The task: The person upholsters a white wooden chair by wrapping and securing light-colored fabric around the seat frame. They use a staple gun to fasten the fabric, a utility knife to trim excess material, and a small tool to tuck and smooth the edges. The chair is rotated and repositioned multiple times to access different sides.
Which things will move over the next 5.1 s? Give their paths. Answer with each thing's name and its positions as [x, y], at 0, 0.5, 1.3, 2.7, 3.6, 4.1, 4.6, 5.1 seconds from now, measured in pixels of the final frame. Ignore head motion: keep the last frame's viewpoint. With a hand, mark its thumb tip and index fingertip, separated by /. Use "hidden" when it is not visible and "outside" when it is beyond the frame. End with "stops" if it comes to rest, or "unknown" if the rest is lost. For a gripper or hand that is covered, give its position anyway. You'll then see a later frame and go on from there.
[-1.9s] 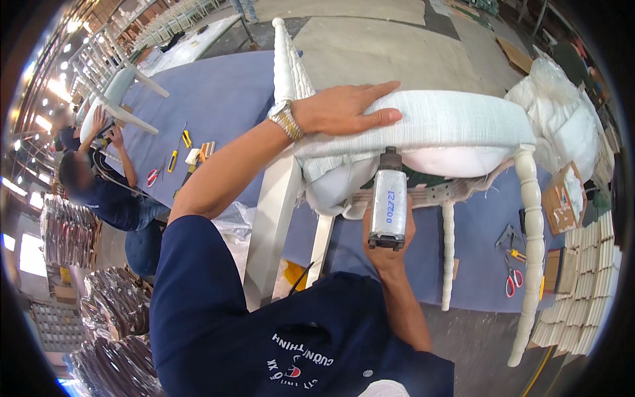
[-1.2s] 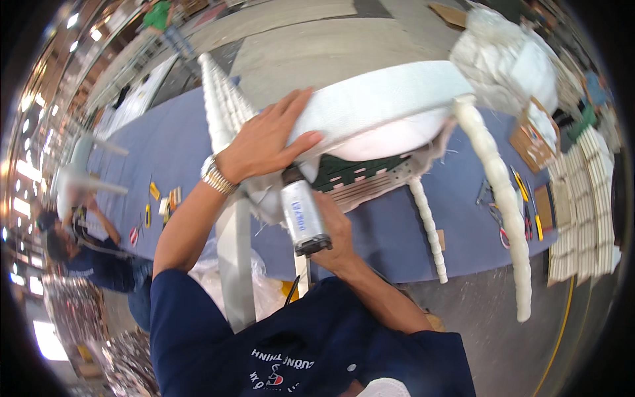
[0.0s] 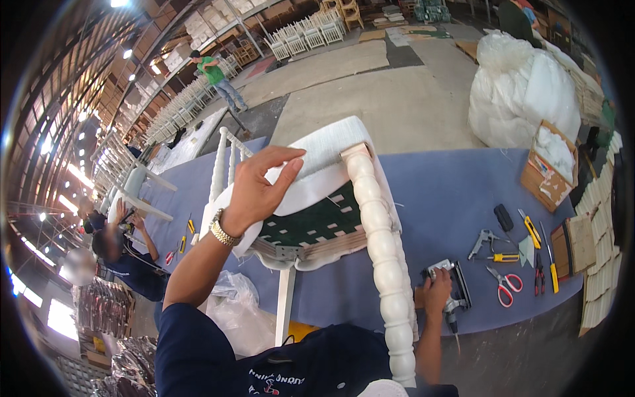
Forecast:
white wooden chair with fabric seat: [313, 208] [350, 215] [322, 210] [306, 210] [322, 214] [307, 215] [303, 215] [300, 207]
yellow-handled staple remover: [501, 258] [501, 258] [501, 258] [501, 258] [501, 258] [500, 258] [348, 266] [320, 235]
left hand: [301, 163]/[301, 143] [326, 180]/[342, 141] [410, 218]/[372, 173] [183, 271]/[191, 235] [277, 192]/[276, 134] [252, 170]/[253, 132] [269, 135]/[277, 102] [292, 195]/[294, 130]
right hand: [429, 282]/[437, 271] [436, 300]/[448, 287] [400, 299]/[403, 292] [431, 319]/[440, 271] [449, 280]/[452, 273] [504, 269]/[508, 260] [365, 281]/[373, 257] [338, 252]/[338, 231]

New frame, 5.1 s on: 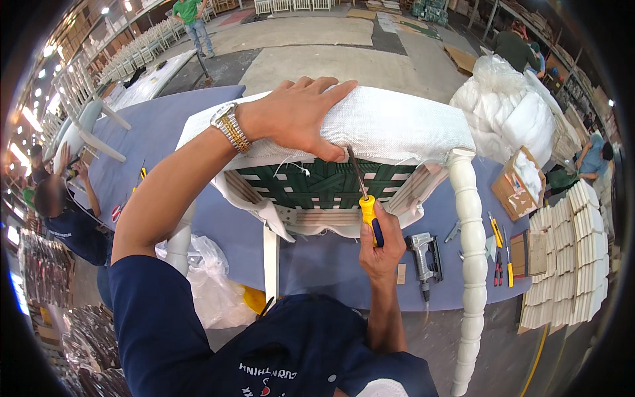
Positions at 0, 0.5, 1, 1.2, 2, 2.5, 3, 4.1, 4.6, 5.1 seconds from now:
white wooden chair with fabric seat: [322, 169] [325, 168] [324, 167] [328, 169] [325, 170] [324, 171] [348, 171] stops
yellow-handled staple remover: [368, 204] [369, 204] [374, 202] [370, 197] [362, 193] [373, 183] [390, 242] [421, 206] [431, 208] [435, 207]
left hand: [333, 154]/[344, 83] [332, 155]/[344, 82] [330, 158]/[345, 85] [332, 159]/[350, 86] [336, 159]/[350, 85] [335, 155]/[356, 88] [335, 194]/[368, 123] [383, 154]/[421, 95] stops
right hand: [364, 224]/[376, 202] [361, 228]/[373, 208] [367, 236]/[378, 213] [360, 226]/[375, 207] [361, 204]/[359, 187] [367, 192]/[373, 189] [390, 245]/[369, 249] [382, 226]/[403, 210] [394, 229]/[410, 213] [398, 225]/[413, 209]

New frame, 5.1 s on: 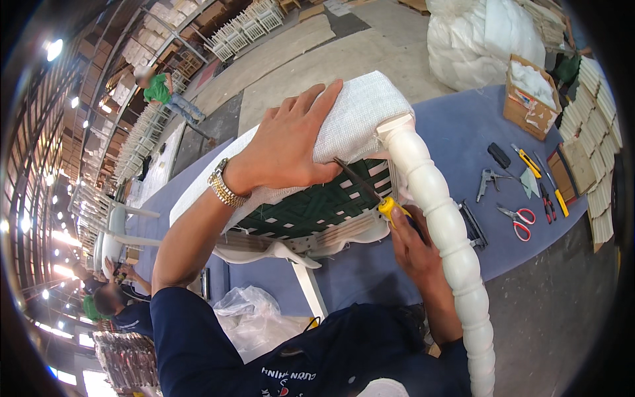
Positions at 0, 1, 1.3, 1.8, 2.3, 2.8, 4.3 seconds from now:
white wooden chair with fabric seat: [310, 191] [306, 198] [307, 197] [309, 190] [305, 195] [293, 201] [306, 201]
yellow-handled staple remover: [386, 206] [379, 211] [380, 211] [380, 205] [375, 198] [379, 189] [490, 217]
left hand: [325, 165]/[334, 82] [329, 171]/[336, 88] [327, 168]/[336, 86] [326, 165]/[338, 83] [327, 164]/[337, 84] [353, 161]/[356, 89] [309, 87]/[318, 72]
right hand: [391, 222]/[392, 203] [381, 225]/[389, 206] [383, 224]/[388, 205] [380, 224]/[386, 205] [376, 211]/[373, 192] [393, 189]/[390, 179] [484, 229]/[494, 218]

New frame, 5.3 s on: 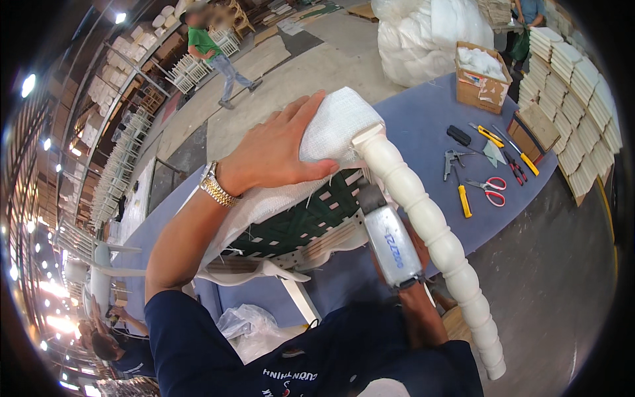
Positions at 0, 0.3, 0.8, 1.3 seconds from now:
white wooden chair with fabric seat: [293, 208] [297, 205] [290, 182] [290, 188]
silver pneumatic staple gun: [389, 240] [368, 207] [367, 168] [360, 182]
left hand: [329, 168]/[316, 94] [330, 169]/[317, 93] [328, 142]/[316, 77] [313, 142]/[315, 78]
right hand: [365, 236]/[380, 209] [353, 197]/[369, 169] [356, 186]/[371, 153] [346, 204]/[357, 163]

